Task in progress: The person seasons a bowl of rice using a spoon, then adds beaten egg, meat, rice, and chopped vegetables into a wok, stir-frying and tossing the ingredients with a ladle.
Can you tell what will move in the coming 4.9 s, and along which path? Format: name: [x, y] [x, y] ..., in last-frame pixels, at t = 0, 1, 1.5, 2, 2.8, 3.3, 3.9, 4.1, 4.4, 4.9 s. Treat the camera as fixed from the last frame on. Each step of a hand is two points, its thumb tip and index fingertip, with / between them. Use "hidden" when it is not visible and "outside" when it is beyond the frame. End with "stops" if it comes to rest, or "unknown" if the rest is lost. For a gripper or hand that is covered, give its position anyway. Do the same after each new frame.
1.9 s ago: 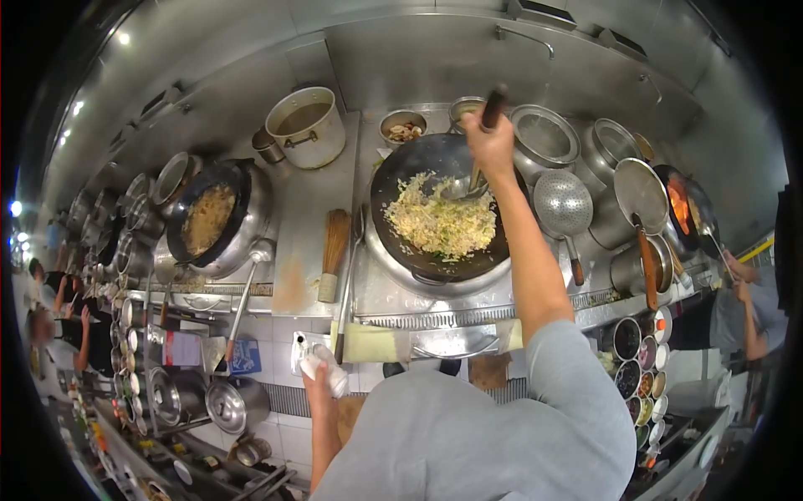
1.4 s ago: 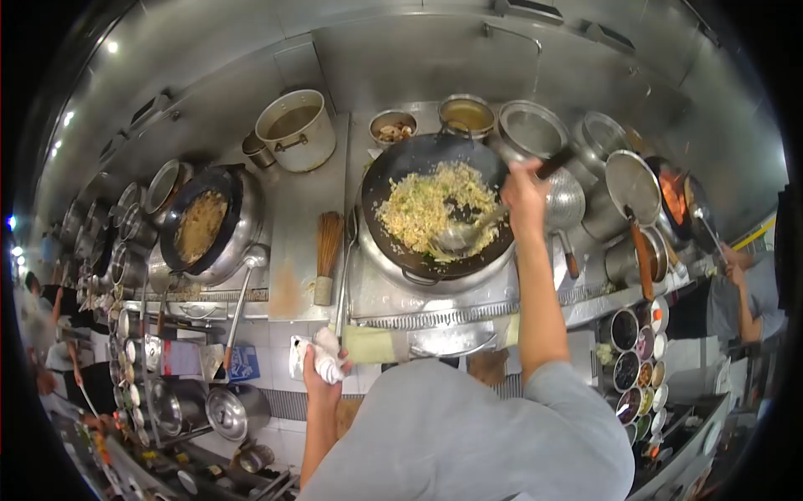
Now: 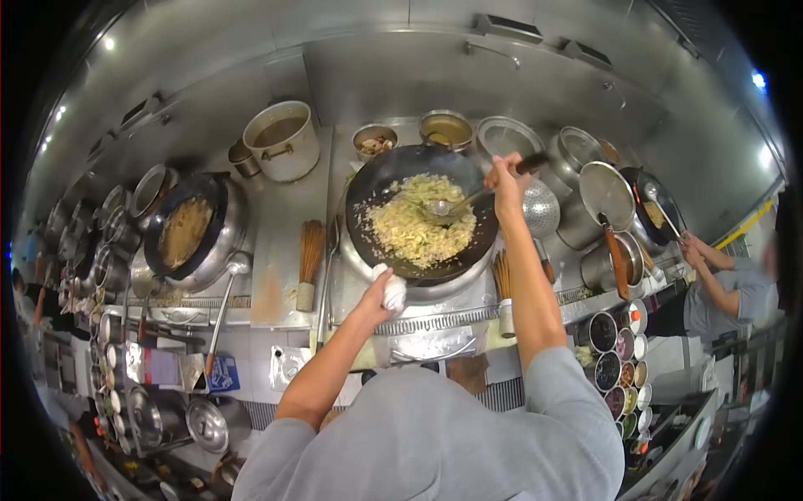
black wok with fried rice: [422, 214] [386, 282] [400, 248] [410, 215] [415, 209] stops
steel ladle with dark wooden handle: [479, 194] [455, 228] [497, 242] [447, 203] [417, 172] [475, 192] [430, 188] [420, 178] [420, 165] [444, 174]
white cloth: [391, 288] [375, 352] [391, 311] [403, 282] [294, 373] [319, 357] [313, 355] [310, 360] [302, 358] [378, 290]
left hand: [389, 266]/[396, 272] [379, 325]/[380, 315] [389, 299]/[390, 294] [398, 270]/[397, 269] [290, 365]/[282, 358] [319, 346]/[312, 337] [314, 342]/[306, 334] [309, 349]/[299, 340] [302, 345]/[294, 338] [359, 270]/[380, 273]
right hand: [498, 155]/[502, 167] [489, 176]/[498, 194] [519, 177]/[528, 196] [466, 148]/[471, 161] [409, 122]/[414, 129] [468, 159]/[476, 172] [445, 136]/[453, 149] [426, 127]/[436, 139] [421, 113]/[427, 124] [433, 131]/[439, 139]

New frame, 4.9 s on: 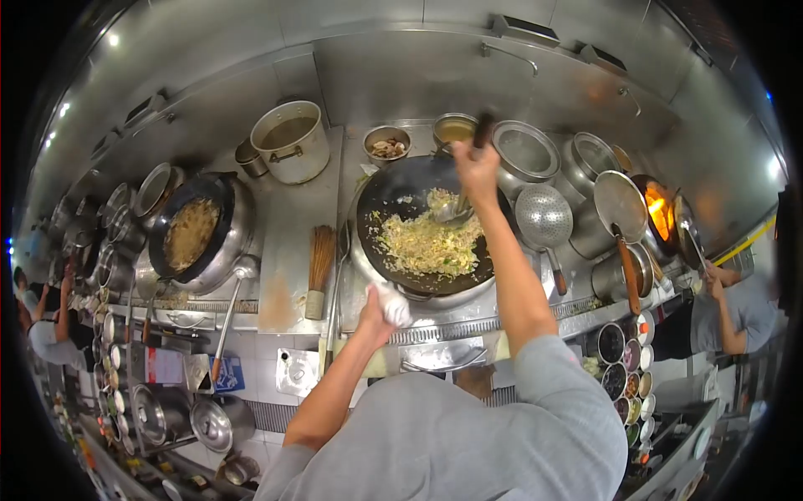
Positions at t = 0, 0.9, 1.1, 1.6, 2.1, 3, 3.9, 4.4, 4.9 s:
black wok with fried rice: [433, 225] [420, 263] [420, 262] [424, 258] [427, 234] [428, 228] [430, 238] [426, 251] [421, 251]
steel ladle with dark wooden handle: [464, 188] [459, 229] [479, 269] [481, 265] [450, 279] [438, 262] [484, 299] [487, 316] [498, 315]
white cloth: [391, 303] [396, 337] [401, 326] [399, 320] [409, 289] [351, 345] [410, 304] [406, 315] [403, 305]
left hand: [372, 282]/[393, 285] [398, 322]/[400, 316] [402, 316]/[403, 310] [398, 317]/[399, 312] [408, 278]/[399, 272] [350, 329]/[358, 327] [408, 298]/[408, 291] [406, 296]/[409, 296] [402, 294]/[404, 293]
right hand: [454, 142]/[459, 150] [482, 194]/[487, 212] [512, 215]/[518, 235] [524, 233]/[527, 243] [465, 291]/[454, 281] [448, 299]/[453, 269] [527, 329]/[500, 303] [535, 348]/[511, 320] [543, 348]/[522, 317]

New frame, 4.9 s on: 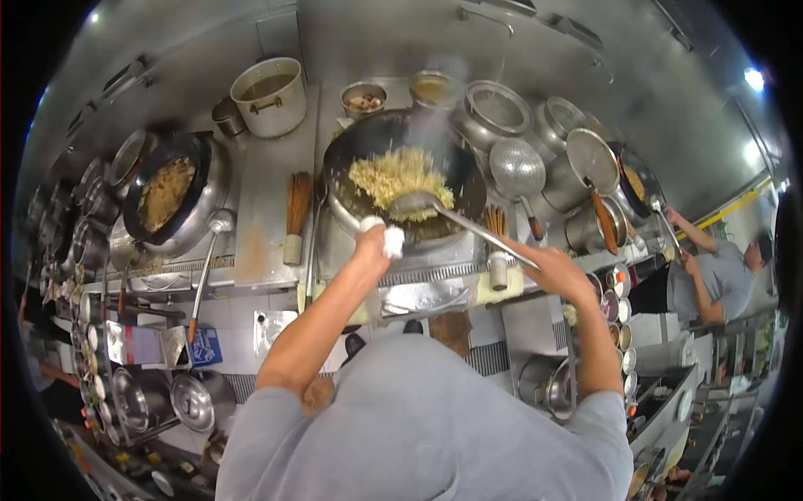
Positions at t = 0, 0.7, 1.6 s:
black wok with fried rice: [404, 177] [412, 168] [432, 176]
steel ladle with dark wooden handle: [483, 233] [443, 211] [506, 226]
white cloth: [385, 235] [390, 227] [394, 267]
left hand: [384, 224]/[386, 224] [390, 211]/[395, 213] [397, 260]/[387, 242]
right hand: [530, 267]/[507, 234] [463, 236]/[460, 214] [497, 255]/[504, 238]

